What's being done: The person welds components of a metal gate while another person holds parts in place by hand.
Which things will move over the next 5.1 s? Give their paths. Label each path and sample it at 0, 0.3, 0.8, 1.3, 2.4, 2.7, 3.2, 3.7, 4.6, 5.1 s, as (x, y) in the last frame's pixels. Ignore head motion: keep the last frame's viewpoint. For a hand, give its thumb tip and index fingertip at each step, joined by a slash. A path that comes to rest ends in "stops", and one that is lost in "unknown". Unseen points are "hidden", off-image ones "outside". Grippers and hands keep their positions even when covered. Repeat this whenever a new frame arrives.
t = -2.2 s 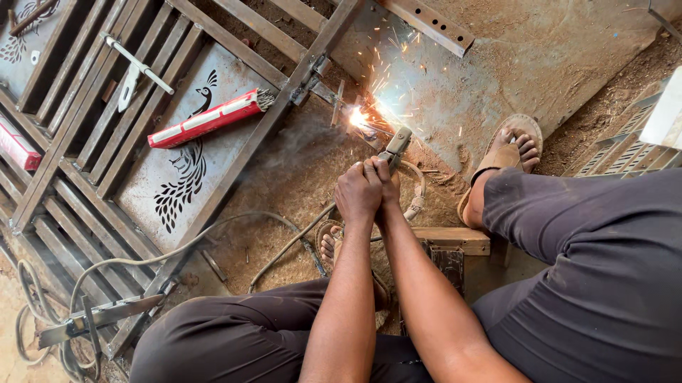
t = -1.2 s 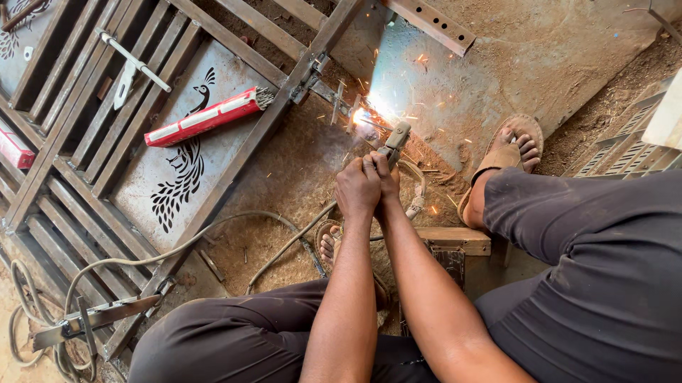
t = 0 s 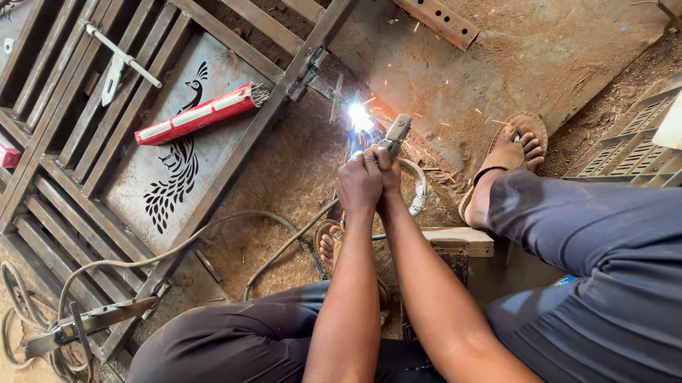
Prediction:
welding electrode holder with cable: (391, 141) (393, 141) (393, 140) (462, 103) (649, 223) (650, 188) (657, 161) (628, 129) (523, 67) (445, 82)
small flat metal strip: hidden hidden hidden hidden (367, 176) (384, 165) (381, 169) (339, 126) (263, 76) (307, 73)
hinged metal bracket with cross pieces: (340, 101) (340, 101) (340, 101) (340, 101) (340, 101) (340, 101) (340, 101) (347, 111) (278, 67) (276, 63)
left hand: (368, 151)/(369, 160) (369, 150)/(368, 159) (372, 150)/(368, 164) (347, 172)/(362, 174) (367, 195)/(366, 196) (380, 183)/(382, 186) (380, 180)/(381, 179) (329, 133)/(329, 129) (258, 100)/(258, 97) (322, 102)/(323, 92)
right hand: (379, 146)/(374, 148) (379, 146)/(374, 148) (380, 148)/(378, 145) (426, 116)/(462, 94) (650, 140)/outside (669, 134)/outside (667, 113)/outside (634, 102)/(656, 77) (476, 87)/(548, 17) (394, 113)/(458, 43)

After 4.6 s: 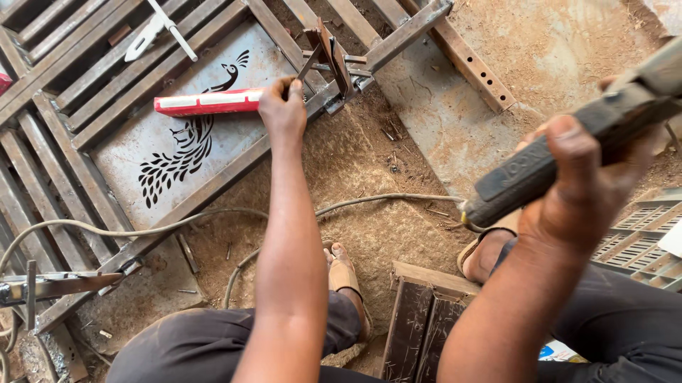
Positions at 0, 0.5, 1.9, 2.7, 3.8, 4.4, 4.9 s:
welding electrode holder with cable: (597, 126) (512, 119) (451, 130) (394, 114) (386, 109) stops
small flat metal strip: (309, 64) (354, 75) (346, 70) (347, 56) (351, 62) stops
left hand: (297, 84)/(297, 82) (360, 106)/(362, 97) (354, 93)/(355, 87) (352, 85)/(348, 86) (353, 87)/(352, 87) stops
right hand: (559, 130)/(621, 92) (466, 132)/(525, 90) (411, 145)/(438, 125) (366, 135)/(388, 111) (361, 131)/(381, 105) stops

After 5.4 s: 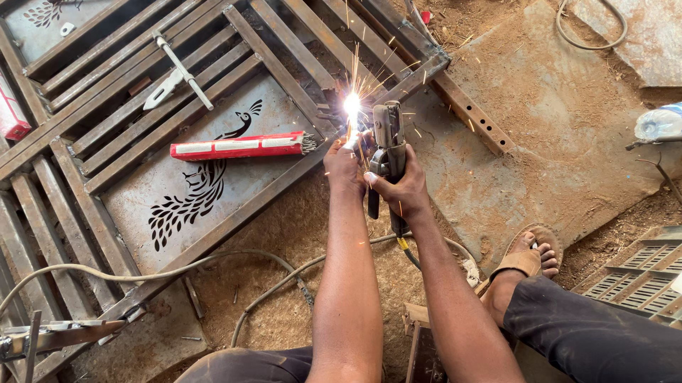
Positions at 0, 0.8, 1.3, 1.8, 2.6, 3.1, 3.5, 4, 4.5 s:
left hand: (356, 134)/(354, 133) (345, 141)/(345, 137) (332, 139)/(346, 137) (321, 133)/(335, 140) (314, 138)/(333, 143) (306, 141)/(333, 143) stops

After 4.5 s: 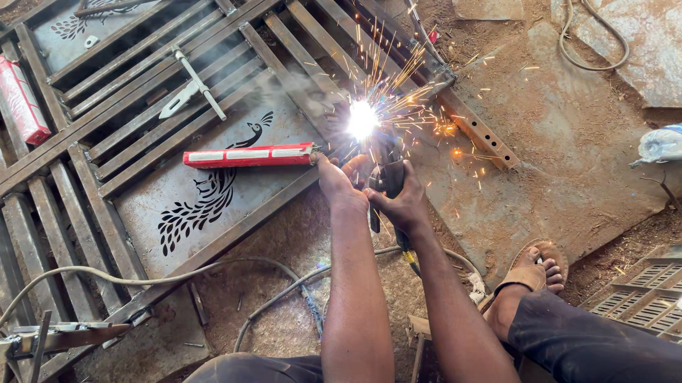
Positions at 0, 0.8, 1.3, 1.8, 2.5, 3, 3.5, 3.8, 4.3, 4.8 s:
welding electrode holder with cable: (389, 174) (388, 172) (389, 172) (388, 166) (415, 201) (417, 195) (376, 194) (361, 183) (362, 181) (372, 177)
small flat metal strip: hidden hidden hidden hidden (362, 114) (357, 119) (339, 128) stops
left hand: (311, 154)/(337, 158) (310, 155)/(343, 149) (310, 157)/(338, 151) (314, 154)/(343, 151) (311, 149)/(336, 150) (315, 155)/(346, 154) (281, 216)/(308, 199) (307, 214)/(328, 202) (345, 208)/(361, 200) (346, 207)/(364, 201)
right hand: (367, 193)/(388, 169) (368, 191)/(395, 161) (370, 192)/(386, 165) (368, 186)/(389, 160) (414, 187)/(412, 186) (417, 186)/(421, 178) (381, 218)/(387, 176) (365, 208)/(369, 171) (369, 201)/(371, 166) (369, 195)/(379, 166)

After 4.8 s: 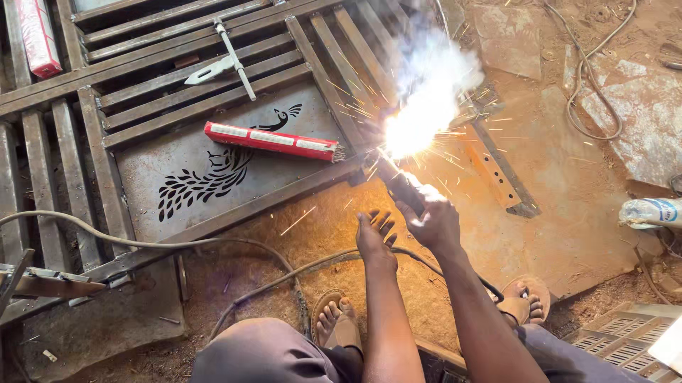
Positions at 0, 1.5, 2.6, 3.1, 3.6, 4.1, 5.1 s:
welding electrode holder with cable: (403, 188) (400, 191) (412, 168) (409, 169) (408, 173) stops
left hand: (360, 214)/(376, 211) (359, 217)/(377, 215) (399, 196)/(397, 177) (395, 195)/(393, 179) (392, 199)/(393, 186) (389, 199)/(388, 185) (386, 202)/(386, 189)
right hand: (397, 204)/(410, 180) (398, 207)/(409, 179) (398, 187)/(412, 171) (395, 186)/(411, 168) (396, 189)/(413, 170) (391, 191)/(410, 172) (390, 192)/(409, 174)

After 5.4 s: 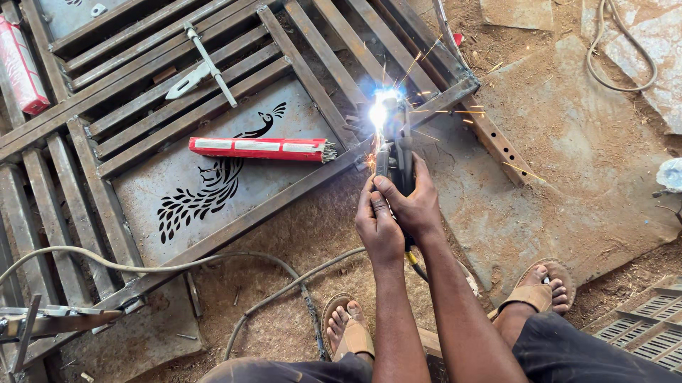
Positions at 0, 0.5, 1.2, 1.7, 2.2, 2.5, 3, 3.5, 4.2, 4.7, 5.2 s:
welding electrode holder with cable: (394, 160) (399, 163) (397, 168) (395, 170) (394, 171) (393, 171) (393, 175) (448, 163) (439, 191) (484, 174) (472, 140)
left hand: (375, 190)/(376, 174) (379, 190)/(380, 173) (370, 195)/(376, 189) (369, 196)/(374, 187) (369, 199)/(374, 190) (368, 200)/(373, 192) (368, 202)/(374, 194) (420, 195)/(426, 190) (325, 228)/(334, 223) (303, 145)/(298, 134) (317, 163)/(318, 160)
right hand: (378, 180)/(403, 153) (382, 179)/(408, 150) (380, 189)/(398, 174) (379, 189)/(397, 171) (379, 190)/(395, 175) (378, 191)/(393, 178) (378, 193)/(395, 178) (433, 183)/(443, 174) (442, 201)/(452, 193) (485, 193)/(491, 167) (474, 157)/(488, 142)

